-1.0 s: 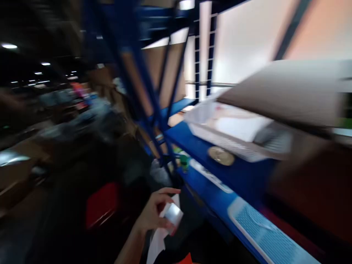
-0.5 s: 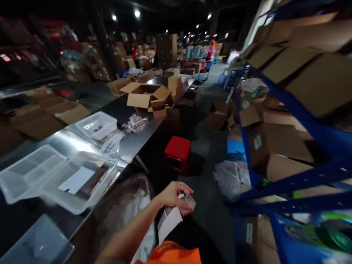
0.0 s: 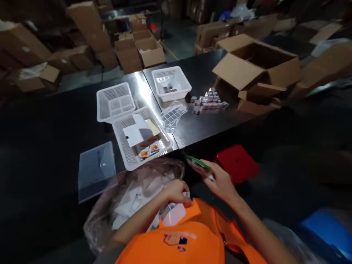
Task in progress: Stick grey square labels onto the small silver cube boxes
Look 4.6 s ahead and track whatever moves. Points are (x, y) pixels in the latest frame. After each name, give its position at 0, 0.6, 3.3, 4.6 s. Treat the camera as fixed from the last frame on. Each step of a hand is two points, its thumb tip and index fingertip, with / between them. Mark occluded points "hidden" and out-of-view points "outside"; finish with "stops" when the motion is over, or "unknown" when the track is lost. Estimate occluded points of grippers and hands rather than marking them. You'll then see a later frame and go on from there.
small silver cube box: (186, 195) (162, 191) (209, 111) (228, 105)
label sheet with white backing: (173, 214) (166, 221) (227, 119) (227, 119)
green and white snack packet: (199, 166) (146, 147) stops
left hand: (192, 206)/(190, 197) (166, 191)/(163, 188) (211, 108)/(204, 110) (228, 111)/(220, 102)
right hand: (187, 164)/(184, 154) (166, 158)/(160, 154) (246, 139)/(252, 141) (234, 104)/(227, 100)

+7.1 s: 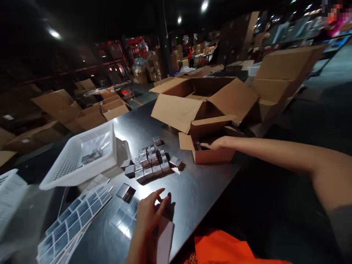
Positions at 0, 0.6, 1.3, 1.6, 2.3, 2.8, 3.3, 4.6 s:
label sheet with white backing: (151, 230) (127, 242) (132, 215) (144, 235) stops
small silver cube box: hidden hidden hidden hidden (143, 194) (149, 196) stops
grey square label: hidden hidden hidden (150, 142) (144, 181) (147, 195) (148, 195) (150, 196)
left hand: (165, 196)/(164, 190) (102, 202)/(106, 190) (122, 192)/(124, 195) (129, 195)/(136, 197) (147, 201)/(140, 187) (153, 206)/(147, 189) (153, 209)/(148, 189) (154, 209)/(148, 190)
right hand: (197, 140)/(200, 139) (125, 230)/(119, 215) (143, 194)/(141, 195) (157, 161)/(151, 147) (147, 188)/(149, 181) (148, 191)/(152, 176) (149, 191)/(153, 176) (149, 190)/(154, 174)

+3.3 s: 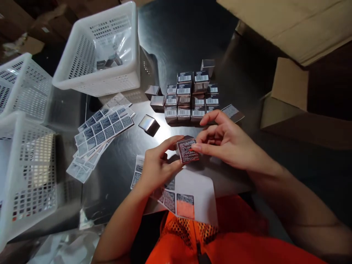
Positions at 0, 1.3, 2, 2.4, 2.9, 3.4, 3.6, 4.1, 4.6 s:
label sheet with white backing: (175, 191) (175, 191) (160, 169) (158, 168) (160, 166) (174, 183) stops
small silver cube box: (187, 150) (188, 150) (148, 126) (145, 125) (150, 129) (181, 144) stops
grey square label: (188, 151) (189, 151) (148, 125) (144, 124) hidden hidden hidden hidden hidden
left hand: (185, 161)/(183, 138) (185, 161)/(183, 139) (156, 135)/(139, 123) (152, 134)/(133, 121) (155, 138)/(141, 127) (180, 154)/(171, 132) (180, 156)/(175, 133) stops
right hand: (193, 148)/(202, 127) (189, 144)/(203, 123) (176, 169)/(171, 153) (176, 161)/(172, 155) (180, 164)/(174, 165) (196, 138)/(198, 124) (192, 141)/(198, 118) (190, 140)/(203, 121) (191, 139)/(203, 121)

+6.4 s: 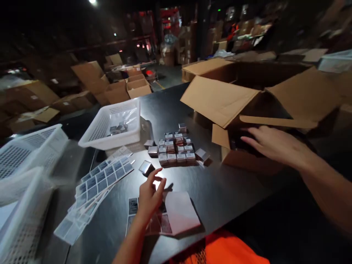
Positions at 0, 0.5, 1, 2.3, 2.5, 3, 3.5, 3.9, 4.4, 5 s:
small silver cube box: hidden hidden hidden (169, 155) (165, 164) (166, 176) (170, 176) stops
grey square label: hidden hidden hidden (183, 127) (174, 139) (176, 158) (172, 175) stops
left hand: (165, 177)/(162, 169) (154, 171)/(152, 162) (144, 171)/(144, 164) (161, 176)/(157, 169) (168, 180)/(156, 166) (167, 183)/(160, 168) (170, 185)/(164, 170) stops

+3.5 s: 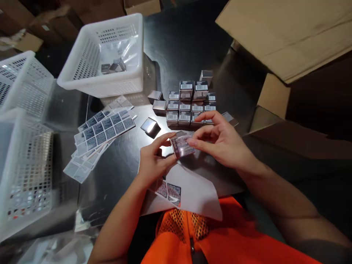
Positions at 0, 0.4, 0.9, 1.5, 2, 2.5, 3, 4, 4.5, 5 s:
label sheet with white backing: (179, 190) (179, 190) (179, 190) (179, 190) (179, 190) (179, 190) (163, 169) (181, 188) stops
small silver cube box: (182, 144) (181, 145) (181, 145) (181, 145) (181, 144) (179, 143) (162, 131) (175, 146) (179, 148) (179, 148)
grey square label: (185, 145) (183, 146) (183, 145) (182, 146) (182, 145) (179, 143) (163, 130) hidden hidden hidden
left hand: (179, 153)/(174, 135) (179, 154)/(174, 135) (179, 153)/(174, 134) (180, 153)/(174, 135) (180, 153)/(174, 135) (177, 151)/(171, 133) (164, 140)/(152, 126) (178, 155)/(172, 134) (180, 156)/(177, 136) (181, 156)/(177, 135)
right hand: (187, 143)/(194, 123) (185, 142)/(196, 124) (185, 143)/(195, 124) (185, 143)/(196, 125) (184, 142)/(196, 124) (186, 139)/(201, 122) (175, 174)/(167, 157) (192, 145)/(198, 128) (187, 147)/(197, 126) (185, 147)/(197, 126)

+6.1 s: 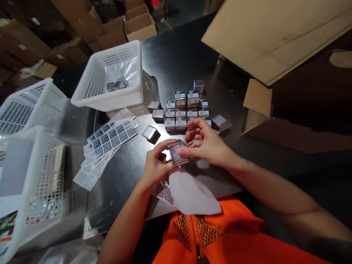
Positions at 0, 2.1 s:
left hand: (184, 161)/(176, 141) (141, 136)/(146, 133)

